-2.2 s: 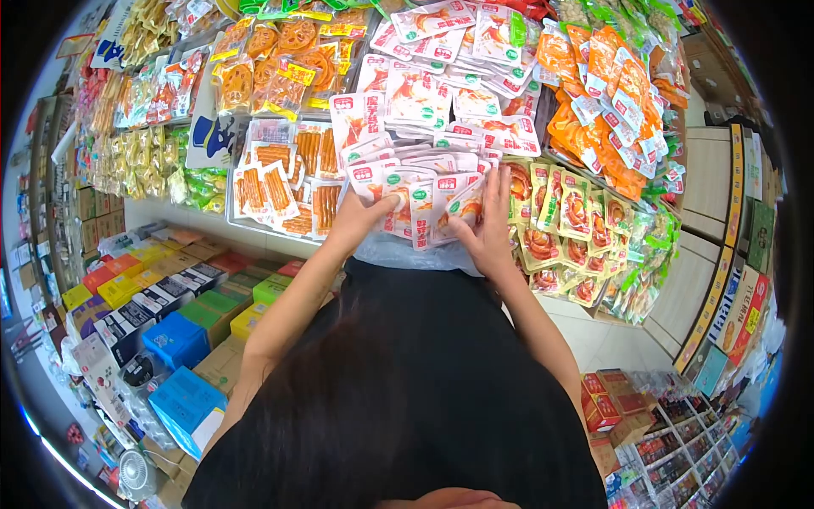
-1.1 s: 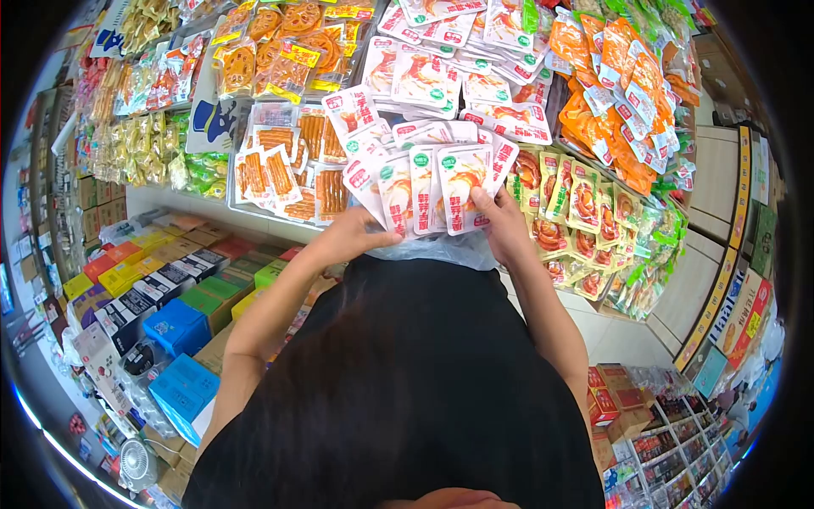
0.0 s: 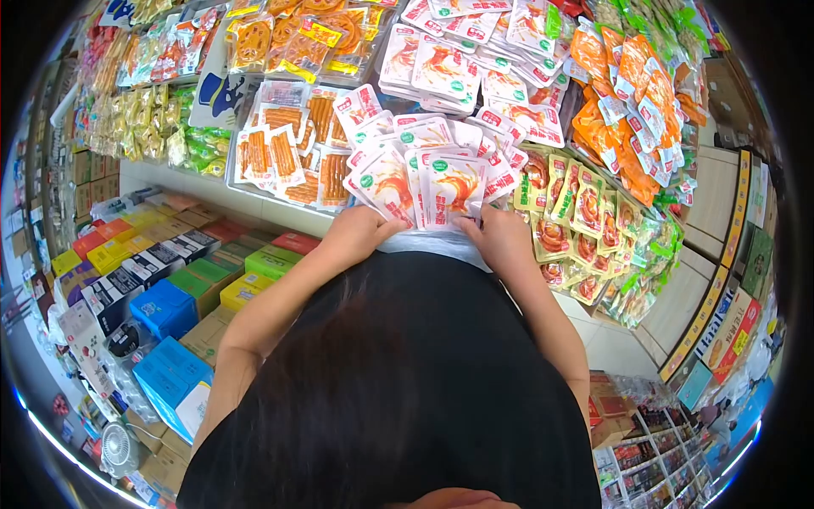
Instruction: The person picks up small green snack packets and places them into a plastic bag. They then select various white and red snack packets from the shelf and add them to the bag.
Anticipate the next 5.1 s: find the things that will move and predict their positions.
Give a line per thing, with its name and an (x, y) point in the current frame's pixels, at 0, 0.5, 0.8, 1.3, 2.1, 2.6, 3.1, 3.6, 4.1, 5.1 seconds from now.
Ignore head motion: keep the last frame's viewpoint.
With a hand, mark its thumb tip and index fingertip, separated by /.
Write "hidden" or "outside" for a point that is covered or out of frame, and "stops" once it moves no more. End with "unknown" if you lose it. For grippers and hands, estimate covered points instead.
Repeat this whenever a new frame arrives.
translucent plastic bag: (432, 246) (430, 237) (431, 210) (437, 199) (461, 306) (471, 269) (457, 211) (448, 207) (434, 208) (421, 217)
large stack of white and red snack packets: (426, 182) (430, 184) (431, 178) (434, 177) (445, 275) (480, 230) (456, 184) (449, 174) (437, 179) hidden
small bunch of white and red snack packets: (445, 74) (445, 74) (445, 74) (445, 74) (445, 74) (445, 74) (445, 74) (445, 74) (459, 75) (477, 142)
left hand: (403, 226)/(378, 239) (373, 225)/(372, 200) (353, 177)/(353, 156) (349, 149)/(346, 152) (354, 318)/(302, 297) (452, 281)/(457, 224) (430, 159)/(443, 144) (429, 147)/(443, 134) (414, 174)/(422, 133) (385, 116)/(398, 123)
right hand: (456, 221)/(483, 228) (495, 241)/(506, 234) (522, 195)/(526, 186) (526, 184)/(536, 183) (578, 409)/(615, 373) (541, 252)/(523, 206) (505, 172)/(513, 177) (413, 108)/(399, 47) (424, 77)/(411, 51) (506, 145)/(494, 127)

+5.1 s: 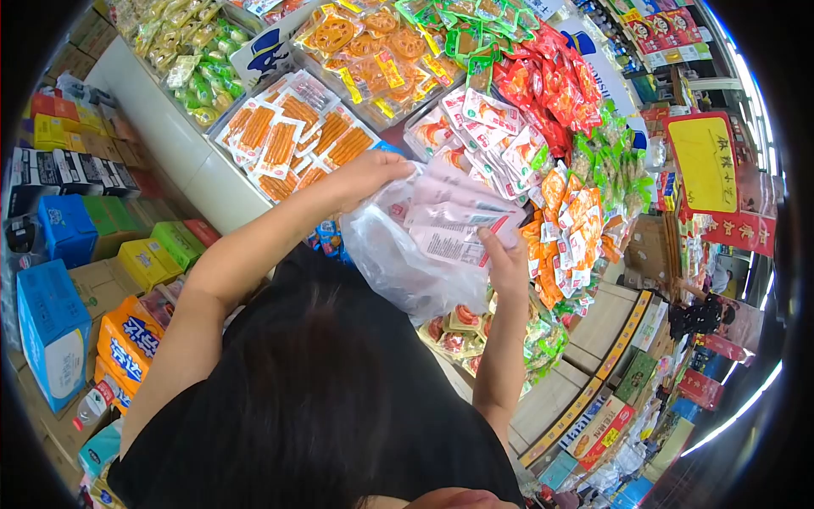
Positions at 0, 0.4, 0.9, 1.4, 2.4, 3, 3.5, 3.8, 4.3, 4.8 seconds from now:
translucent plastic bag: (404, 255) (416, 264) (427, 257) (420, 256) (421, 250) (422, 248) stops
small bunch of white and red snack packets: (460, 219) (442, 246) (415, 255) (402, 227) (404, 221) (405, 218) (404, 216) (403, 214) stops
small green snack packet: (539, 158) (539, 158) (539, 158) (539, 158) (539, 158) (542, 149) (558, 164) (616, 166) (621, 155) (620, 159)
left hand: (412, 168)/(414, 177) (471, 192)/(455, 206) (431, 212)/(427, 228) (411, 247)/(405, 256) (409, 241)/(408, 249) (410, 240)/(409, 248) (409, 240)/(408, 249) (412, 238)/(408, 247) stops
right hand: (486, 229)/(482, 214) (468, 257)/(464, 234) (487, 253)/(485, 234) (490, 226)/(490, 211) (507, 171)/(511, 142) (544, 155)/(554, 134) (570, 163)/(572, 162) (623, 179)/(620, 179) (631, 174)/(625, 170) (555, 162)/(563, 148)

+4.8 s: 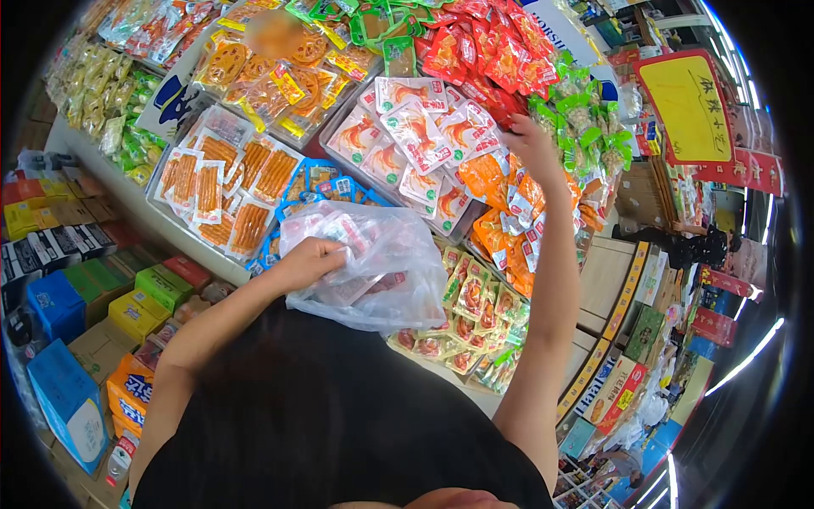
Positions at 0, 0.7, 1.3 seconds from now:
right hand: (504, 138)/(514, 118) (465, 160)/(446, 123) (448, 140)/(441, 108)

